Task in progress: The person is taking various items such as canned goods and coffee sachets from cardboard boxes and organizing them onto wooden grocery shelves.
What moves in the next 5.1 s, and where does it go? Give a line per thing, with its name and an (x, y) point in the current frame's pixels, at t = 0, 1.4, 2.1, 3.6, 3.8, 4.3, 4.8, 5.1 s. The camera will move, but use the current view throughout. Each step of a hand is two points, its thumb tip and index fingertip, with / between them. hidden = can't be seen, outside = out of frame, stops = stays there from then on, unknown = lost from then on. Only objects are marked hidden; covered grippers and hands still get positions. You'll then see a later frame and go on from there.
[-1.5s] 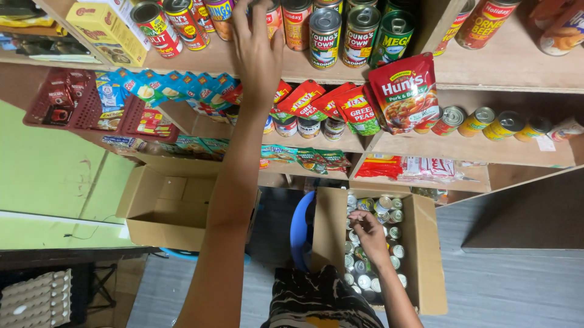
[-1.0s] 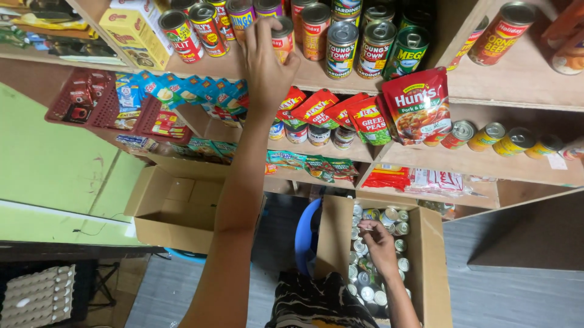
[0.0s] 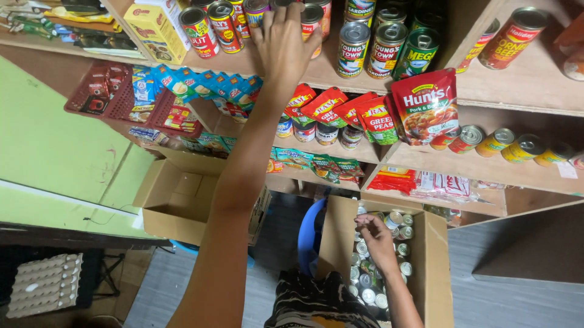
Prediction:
orange Holiday can: (311, 27) (300, 43) (279, 52) stops
purple Bingo can: (256, 15) (256, 15) (252, 15) (277, 34) (278, 33) (269, 39) stops
left hand: (317, 31)/(297, 2) (329, 58)/(299, 15) (261, 16)/outside (293, 49)/(279, 21) (294, 51)/(282, 21) (279, 39)/(266, 9) outside outside

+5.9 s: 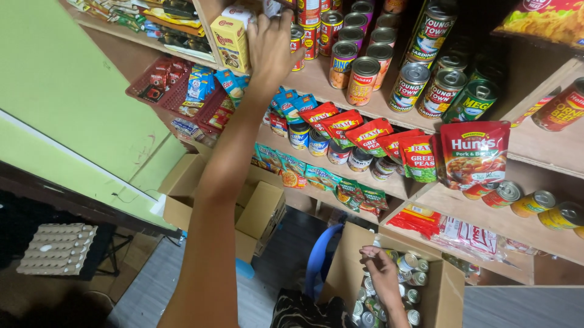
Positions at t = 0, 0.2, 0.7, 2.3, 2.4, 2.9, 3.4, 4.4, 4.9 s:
red and yellow Family's can: hidden hidden hidden hidden hidden (246, 43) (284, 28) hidden hidden
left hand: (302, 50)/(286, 12) (303, 49)/(292, 21) (305, 53)/(294, 32) unknown
right hand: (367, 259)/(365, 249) (364, 256)/(361, 248) (363, 258)/(360, 248) (361, 230)/(369, 209) (361, 230)/(368, 209) (354, 230)/(361, 210) (356, 239)/(362, 220) (379, 291)/(380, 279) (370, 311)/(374, 316)

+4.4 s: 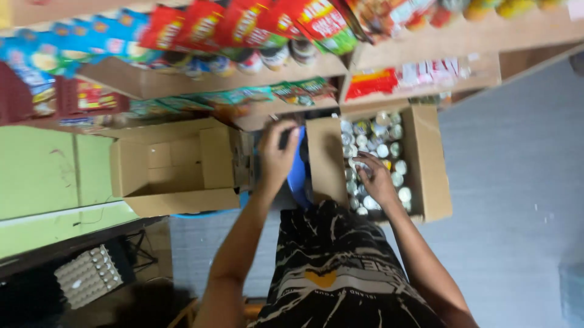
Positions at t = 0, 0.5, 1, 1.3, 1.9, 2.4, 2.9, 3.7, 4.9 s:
green and orange Fresca tuna can: hidden hidden hidden hidden hidden (360, 173) (367, 168) (400, 198) (572, 195)
left hand: (294, 128)/(287, 122) (341, 180)/(344, 165) (333, 172)/(340, 160) (335, 169)/(341, 160) (339, 170)/(344, 157) (334, 180)/(340, 168) (369, 183)/(361, 155) (409, 225)/(396, 177) (572, 230)/(573, 174)
right hand: (358, 168)/(355, 158) (363, 183)/(368, 185) (366, 193)/(373, 186) (361, 182)/(364, 169) (355, 174)/(356, 161) (357, 178)/(367, 162) (374, 167)/(378, 154) (420, 199)/(406, 185) (567, 205)/(576, 173)

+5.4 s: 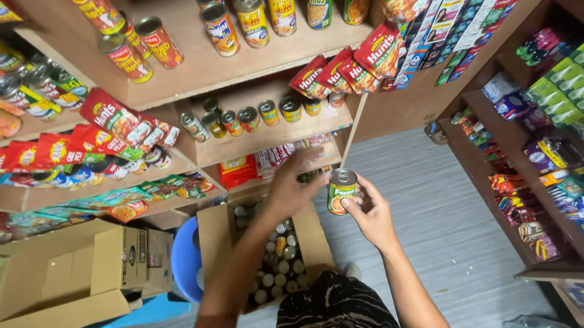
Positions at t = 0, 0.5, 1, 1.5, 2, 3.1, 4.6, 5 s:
green and orange Fresca tuna can: (342, 191) (336, 186) (334, 183) (333, 183) (335, 176) (287, 30) (288, 10) (288, 10)
green and blue Fresca tuna can: (318, 13) (309, 15) (319, 21) (318, 31) hidden (319, 5) stops
left hand: (328, 175)/(320, 150) (309, 21)/outside (329, 21)/outside (347, 19)/outside unknown
right hand: (344, 201)/(351, 175) (338, 196)/(345, 170) (336, 196)/(342, 170) (336, 196)/(342, 170) (338, 188)/(345, 164) (340, 175)/(345, 154) (330, 181)/(330, 163) (326, 181)/(325, 163)

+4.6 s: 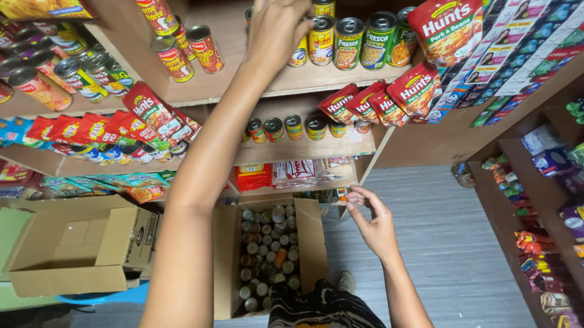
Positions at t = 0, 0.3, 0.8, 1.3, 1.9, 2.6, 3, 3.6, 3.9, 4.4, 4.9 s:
yellow Wow Ulam can: (287, 10) (287, 10) (287, 10) (293, 7) outside (292, 3) (297, 6) outside outside (291, 3) outside
left hand: (310, 27)/(306, 15) (292, 37)/(291, 25) (286, 35)/(283, 29) outside outside (304, 8)/outside (311, 10)/outside (308, 50)/(300, 0) (304, 22)/outside (302, 24)/(287, 16) (304, 43)/(297, 15)
right hand: (349, 205)/(352, 187) (345, 204)/(347, 187) (345, 204)/(346, 186) (344, 206)/(344, 189) (352, 213)/(354, 197) (348, 213)/(349, 197) (345, 213)/(345, 196) (342, 213)/(342, 197) stops

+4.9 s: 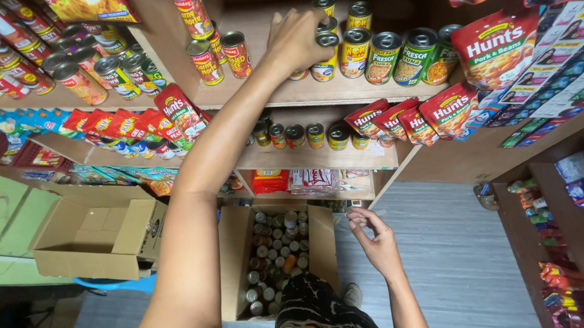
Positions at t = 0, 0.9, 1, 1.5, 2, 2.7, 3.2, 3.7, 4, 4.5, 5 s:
left hand: (330, 54)/(325, 26) (328, 13)/(318, 9) (327, 17)/(316, 13) (337, 50)/(347, 28) (351, 47)/(349, 29) (347, 26)/(347, 9) (353, 27)/(347, 10) unknown
right hand: (351, 226)/(352, 210) (353, 227)/(355, 211) (355, 228)/(356, 212) (354, 228)/(355, 212) (352, 226)/(354, 210) (353, 226)/(353, 210) (350, 226)/(351, 210) (339, 232)/(338, 217) (321, 248)/(318, 236) (314, 261)/(309, 248) (313, 270)/(311, 259)

